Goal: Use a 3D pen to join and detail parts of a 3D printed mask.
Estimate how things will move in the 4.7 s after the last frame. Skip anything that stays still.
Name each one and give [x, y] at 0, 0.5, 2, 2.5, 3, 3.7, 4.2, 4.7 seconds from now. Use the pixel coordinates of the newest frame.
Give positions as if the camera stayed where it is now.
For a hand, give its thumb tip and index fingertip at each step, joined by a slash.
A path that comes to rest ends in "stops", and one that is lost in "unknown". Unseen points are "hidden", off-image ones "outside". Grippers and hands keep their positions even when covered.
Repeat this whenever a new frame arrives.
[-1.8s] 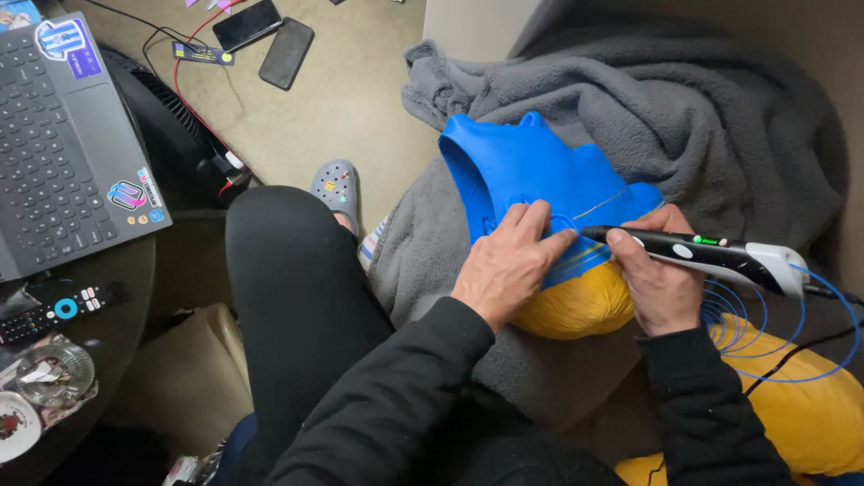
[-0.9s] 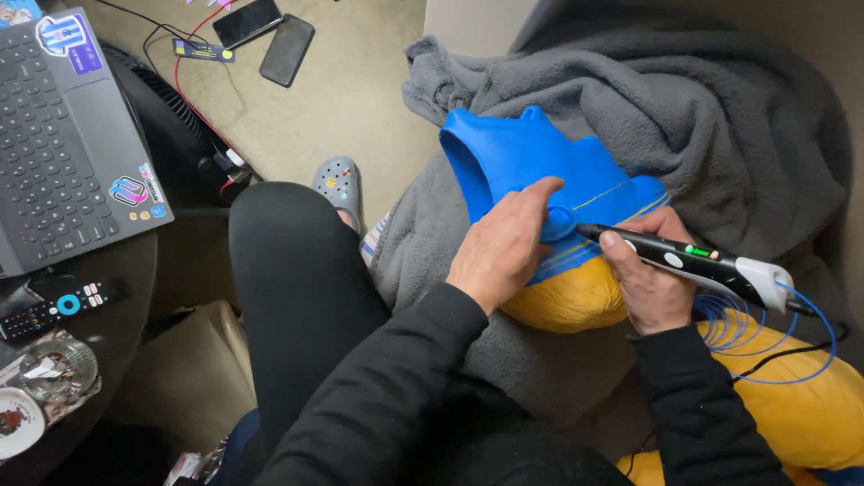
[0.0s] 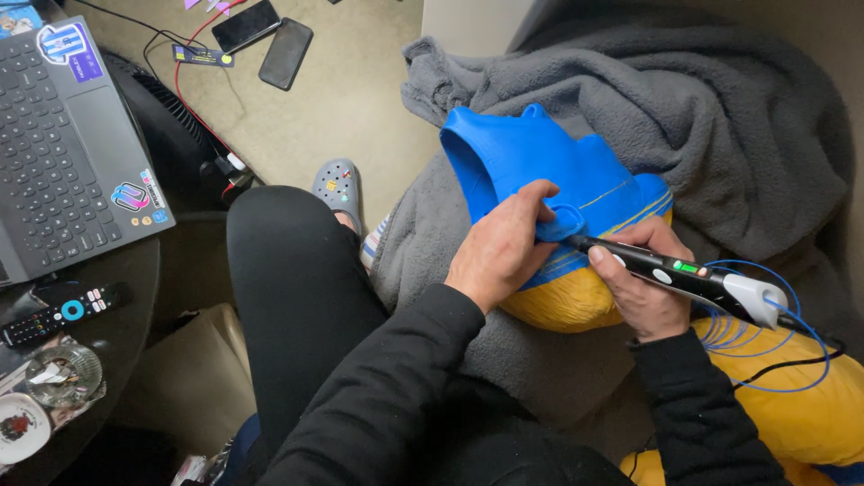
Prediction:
black and white 3D pen: [680, 275] [666, 282] [678, 282] [664, 283] stops
right hand: [594, 249]/[617, 250] [583, 255]/[606, 250] [595, 250]/[617, 253] [582, 256]/[603, 252] stops

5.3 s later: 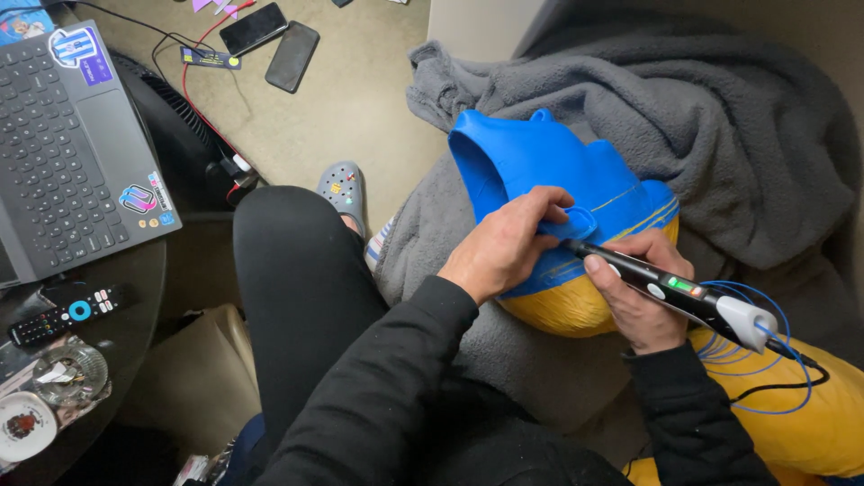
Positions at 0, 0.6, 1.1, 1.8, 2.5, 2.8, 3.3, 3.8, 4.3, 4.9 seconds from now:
black and white 3D pen: [674, 290] [698, 282] [700, 281] [675, 291] [701, 281] [698, 282] [698, 286] [684, 291] [664, 295] [663, 295]
left hand: [550, 244]/[566, 201] [556, 253]/[568, 237] [557, 245]/[562, 234] [558, 249]/[566, 225] [559, 246]/[570, 233] [558, 246]/[568, 235] [559, 249]/[567, 236] [559, 243]/[567, 211] stops
right hand: [590, 258]/[611, 253] [617, 245]/[638, 248] [619, 244]/[640, 251] [593, 259]/[614, 254] [624, 238]/[645, 248] [620, 243]/[643, 247] [622, 241]/[644, 248] [603, 255]/[626, 252] [585, 258]/[606, 255] [583, 258]/[604, 252]

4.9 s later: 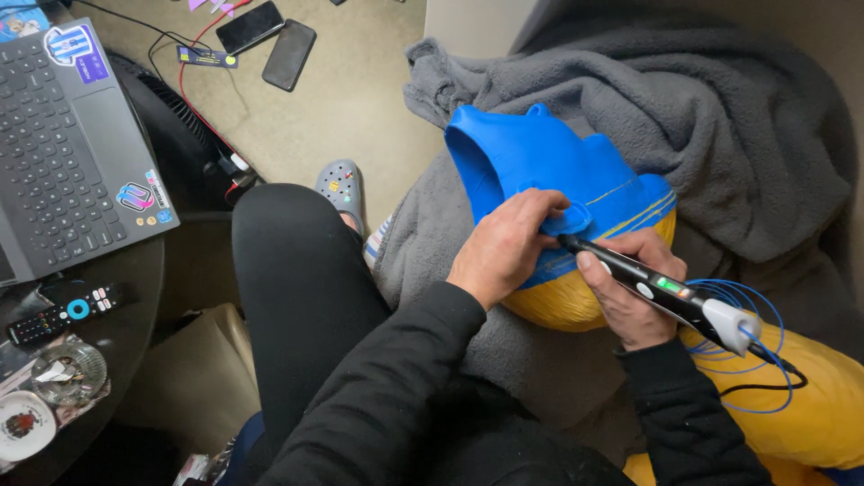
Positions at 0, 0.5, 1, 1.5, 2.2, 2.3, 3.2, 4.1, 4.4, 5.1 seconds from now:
blue and yellow head mask: [563, 211] [563, 211] [563, 210] [563, 211] [562, 210] [562, 210] [563, 210] [596, 218] [609, 228] [577, 247]
black and white 3D pen: [663, 292] [675, 292] [689, 287] [675, 290] [696, 277] [698, 278] [687, 287] [741, 326] [710, 366] [712, 369]
left hand: [552, 239]/[562, 204] [557, 245]/[566, 203] [558, 245]/[567, 205] [556, 247]/[568, 220] [554, 247]/[573, 232] [555, 245]/[573, 232] [561, 244]/[557, 206] [547, 280]/[589, 250] [561, 302]/[598, 261] [459, 185]/[480, 155]
right hand: [582, 255]/[604, 250] [596, 254]/[617, 253] [609, 247]/[631, 255] [592, 253]/[616, 250] [618, 234]/[640, 247] [619, 234]/[641, 247] [605, 248]/[627, 254] [691, 293]/[697, 287] [651, 342]/[655, 330] [652, 359]/[663, 349]

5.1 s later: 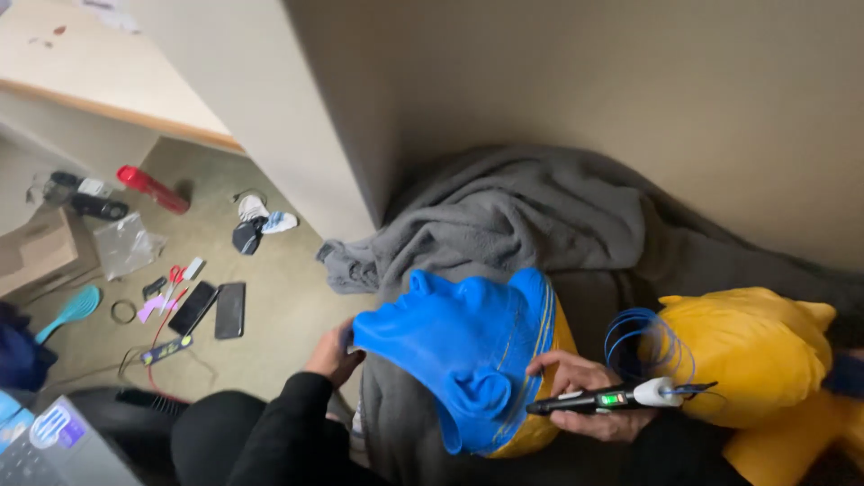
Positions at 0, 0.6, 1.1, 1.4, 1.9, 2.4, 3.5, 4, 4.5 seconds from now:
blue and yellow head mask: [466, 354] [468, 352] [509, 343] [508, 378] [483, 413] [474, 400] [443, 388] stops
black and white 3D pen: [605, 400] [622, 422] [666, 462] [689, 467] [659, 447] [672, 470] [531, 318] stops
left hand: [363, 354]/[366, 322] [372, 323]/[380, 323] [435, 310]/[447, 289] [458, 366]/[468, 348] [413, 395]/[406, 370] [403, 377]/[413, 359] [396, 352]/[402, 335] [392, 362]/[397, 331] [436, 377]/[421, 323]
right hand: [558, 420]/[564, 404] [571, 431]/[568, 419] [621, 454]/[612, 445] [643, 458]/[629, 448] [620, 453]/[614, 459] [627, 470]/[620, 462] [477, 332]/[489, 322] stops

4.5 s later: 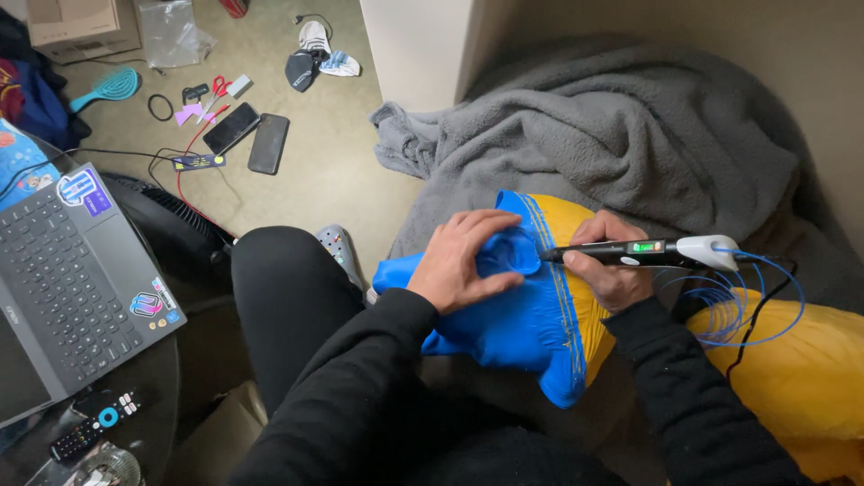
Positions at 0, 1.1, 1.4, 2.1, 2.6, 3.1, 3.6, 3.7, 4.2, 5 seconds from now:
blue and yellow head mask: [513, 290] [509, 289] [509, 289] [507, 288] [508, 288] [509, 286] [500, 280] [500, 274] stops
black and white 3D pen: [641, 252] [642, 251] [642, 250] [642, 253] [642, 253] [647, 249] [637, 226] [630, 217] [630, 215] [643, 214]
left hand: [512, 282]/[517, 220] [519, 288]/[536, 228] [516, 286]/[536, 230] [514, 286]/[535, 232] [515, 286]/[535, 229] [516, 284]/[532, 218] [509, 266]/[519, 205] [505, 261]/[517, 201] [504, 260]/[523, 204] [508, 258]/[530, 206]
right hand: [569, 254]/[584, 248] [567, 243]/[582, 239] [569, 248]/[582, 243] [567, 247]/[582, 243] [568, 243]/[584, 237] [573, 249]/[586, 244] [560, 227]/[576, 226] [555, 216]/[573, 214] [549, 210]/[569, 207] [563, 222]/[578, 218]

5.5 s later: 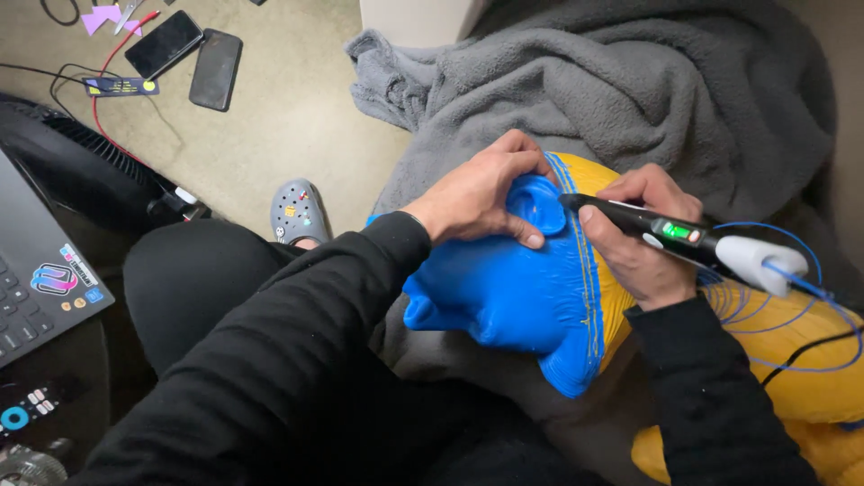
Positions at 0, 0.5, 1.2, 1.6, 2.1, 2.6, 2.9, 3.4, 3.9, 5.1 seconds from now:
blue and yellow head mask: [521, 267] [524, 268] [523, 266] [525, 268] [526, 269] [524, 272] [522, 270] [524, 273] [524, 277] [492, 270]
black and white 3D pen: [672, 236] [684, 241] [664, 243] [693, 236] [683, 238] [699, 237] [694, 231] [691, 231] [711, 236] [663, 236]
left hand: [536, 250]/[554, 182] [543, 253]/[557, 178] [544, 251]/[561, 179] [546, 253]/[565, 180] [548, 255]/[566, 182] [556, 218]/[560, 199] [555, 207]/[553, 200] [540, 231]/[563, 198] [538, 206]/[572, 180] [491, 219]/[517, 164]
right hand: [583, 207]/[612, 205] [592, 221]/[619, 221] [583, 211]/[610, 207] [600, 220]/[624, 223] [594, 211]/[623, 212] [600, 223]/[621, 227] [598, 218]/[618, 218] [602, 207]/[619, 206] [616, 226]/[630, 229] [577, 214]/[595, 211]

